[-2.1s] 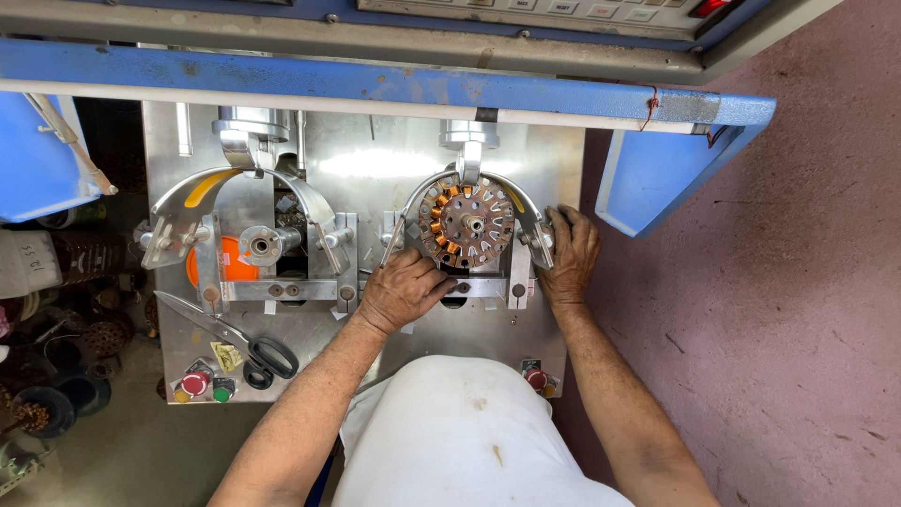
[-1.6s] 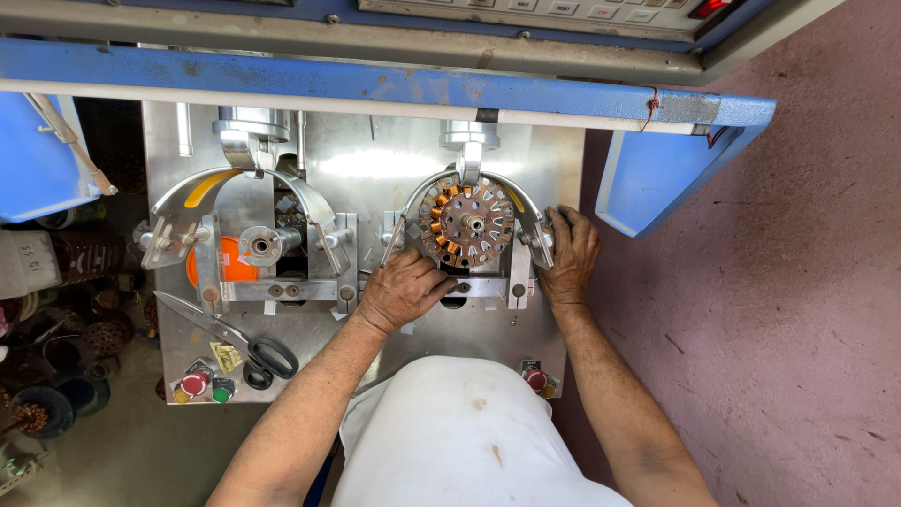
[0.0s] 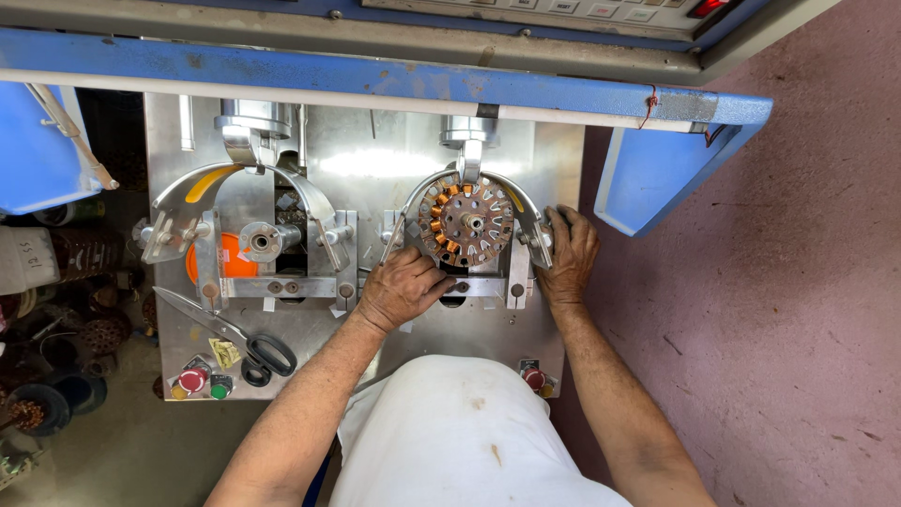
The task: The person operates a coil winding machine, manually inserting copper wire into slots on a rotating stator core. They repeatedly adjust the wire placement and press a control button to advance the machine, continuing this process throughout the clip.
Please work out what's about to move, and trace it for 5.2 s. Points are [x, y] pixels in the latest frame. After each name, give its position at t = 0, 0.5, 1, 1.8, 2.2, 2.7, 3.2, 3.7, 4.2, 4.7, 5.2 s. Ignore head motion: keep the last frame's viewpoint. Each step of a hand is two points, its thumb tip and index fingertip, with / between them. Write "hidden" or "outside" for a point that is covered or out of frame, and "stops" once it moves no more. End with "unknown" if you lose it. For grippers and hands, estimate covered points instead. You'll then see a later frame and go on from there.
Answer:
right hand: [536, 230]/[550, 209] [531, 231]/[550, 208] [537, 229]/[548, 207] [534, 231]/[552, 208] [535, 234]/[552, 207] [533, 231]/[553, 208] [538, 232]/[553, 209] [545, 311]/[552, 293] [524, 390]/[531, 367] [525, 392]/[530, 369] [525, 392]/[529, 374]

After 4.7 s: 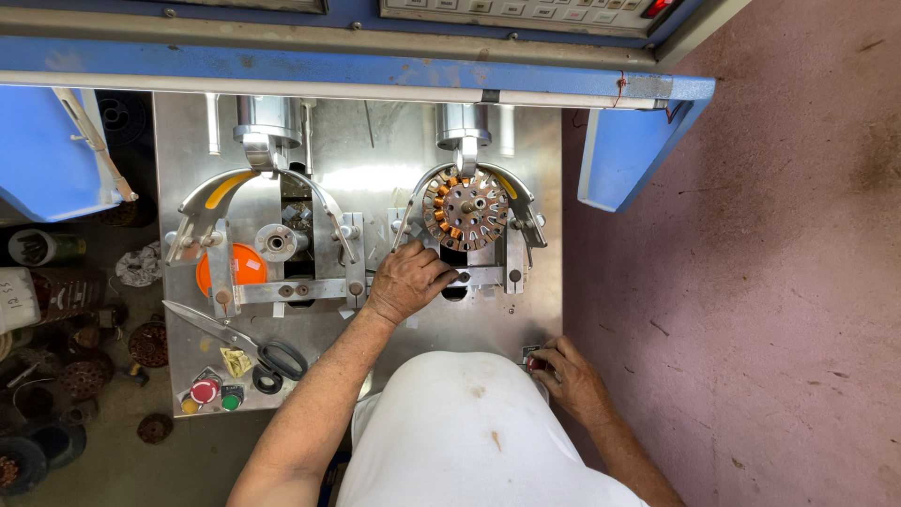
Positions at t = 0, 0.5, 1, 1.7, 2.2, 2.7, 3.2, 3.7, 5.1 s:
left hand: [455, 277]/[441, 272] [456, 278]/[441, 274] [456, 280]/[444, 272] [457, 279]/[448, 268] [456, 280]/[448, 271] [456, 284]/[442, 282] [457, 278]/[446, 273] [467, 264]/[457, 239] [431, 204]/[442, 189]
right hand: [533, 376]/[536, 355] [534, 375]/[535, 358] [535, 370]/[538, 357] [536, 371]/[537, 362] [536, 370]/[537, 362] [534, 372]/[536, 365] [534, 373]/[537, 364] [565, 272]/[563, 267] [442, 172]/[447, 163]

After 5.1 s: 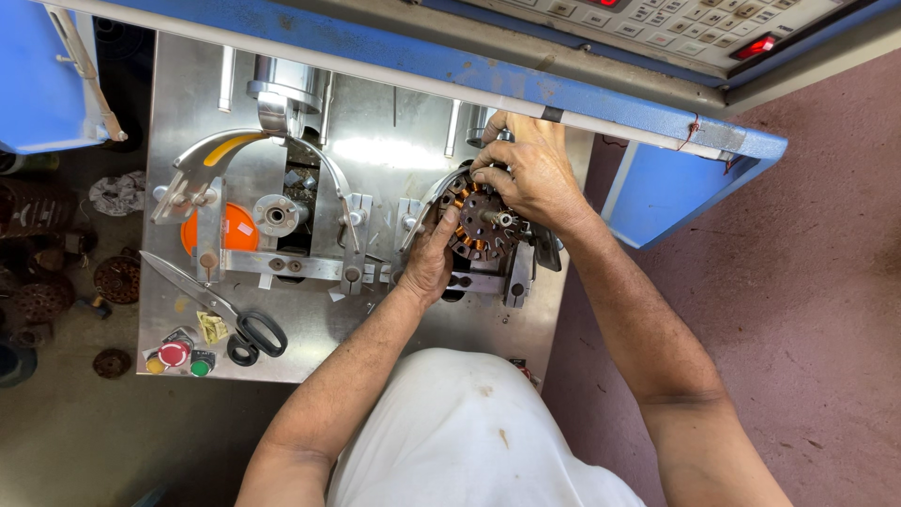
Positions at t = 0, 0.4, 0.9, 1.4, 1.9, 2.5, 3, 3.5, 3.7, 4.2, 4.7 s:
left hand: [454, 212]/[463, 195] [454, 212]/[461, 195] [455, 213]/[461, 196] [453, 211]/[461, 196] [456, 212]/[462, 198] [453, 211]/[462, 197] [456, 211]/[462, 197] [447, 235]/[460, 210] [453, 265]/[456, 239] [453, 290]/[456, 281] [453, 304]/[458, 292]
right hand: [472, 182]/[478, 173] [475, 182]/[479, 172] [474, 184]/[475, 170] [472, 182]/[478, 170] [474, 185]/[476, 173] [478, 187]/[480, 175] [478, 186]/[475, 173] [551, 229]/[548, 224] [526, 364]/[526, 351] [512, 391]/[520, 370] [502, 398]/[531, 351]

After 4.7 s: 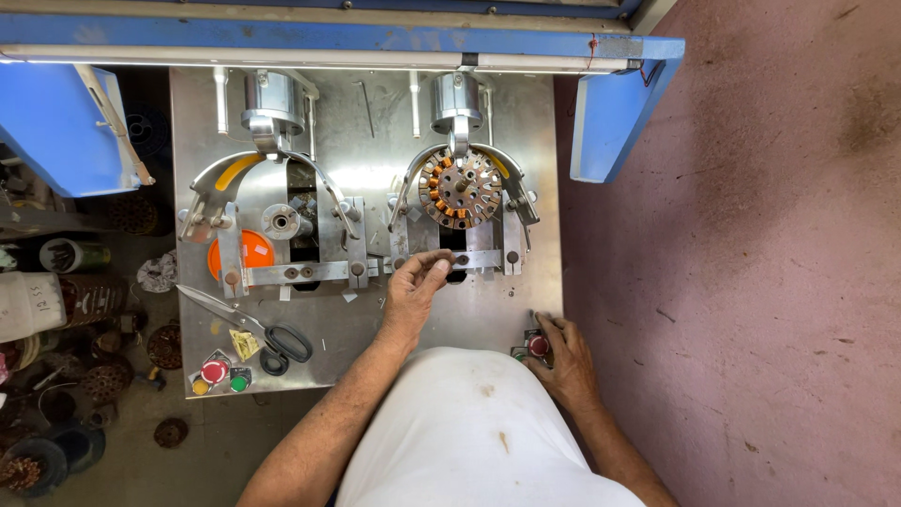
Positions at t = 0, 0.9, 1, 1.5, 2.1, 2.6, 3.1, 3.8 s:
left hand: [444, 266]/[449, 258] [433, 247]/[435, 240] [430, 245]/[433, 239] [427, 239]/[432, 244] [432, 237]/[434, 243] stops
right hand: [520, 364]/[540, 312] [522, 321]/[534, 288] [525, 312]/[535, 282] [537, 233]/[544, 206] [528, 220]/[537, 196] [526, 218]/[537, 198] [520, 221]/[535, 199] [526, 218]/[536, 198]

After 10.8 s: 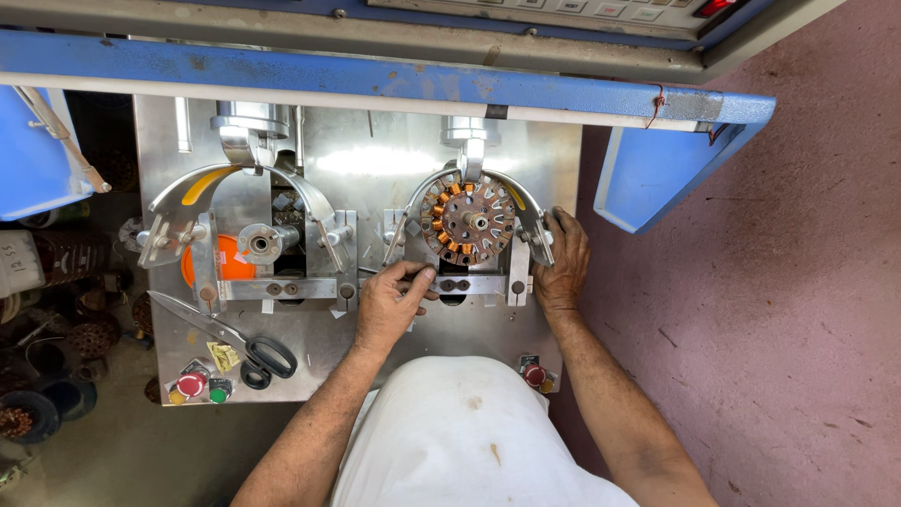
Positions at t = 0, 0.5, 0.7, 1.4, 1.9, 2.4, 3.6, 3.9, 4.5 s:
left hand: [432, 275]/[432, 275] [431, 276]/[431, 276] [431, 276]/[431, 277] [430, 273]/[431, 271] [425, 276]/[429, 276] [422, 279]/[424, 276] [416, 276]/[420, 271] [415, 287]/[423, 280] [417, 276]/[421, 268]
right hand: [531, 237]/[547, 215] [529, 238]/[547, 214] [528, 238]/[547, 214] [535, 233]/[547, 213] [542, 245]/[542, 228] [518, 304]/[523, 290] [506, 387]/[515, 358] [504, 387]/[512, 355] [524, 385]/[513, 352]

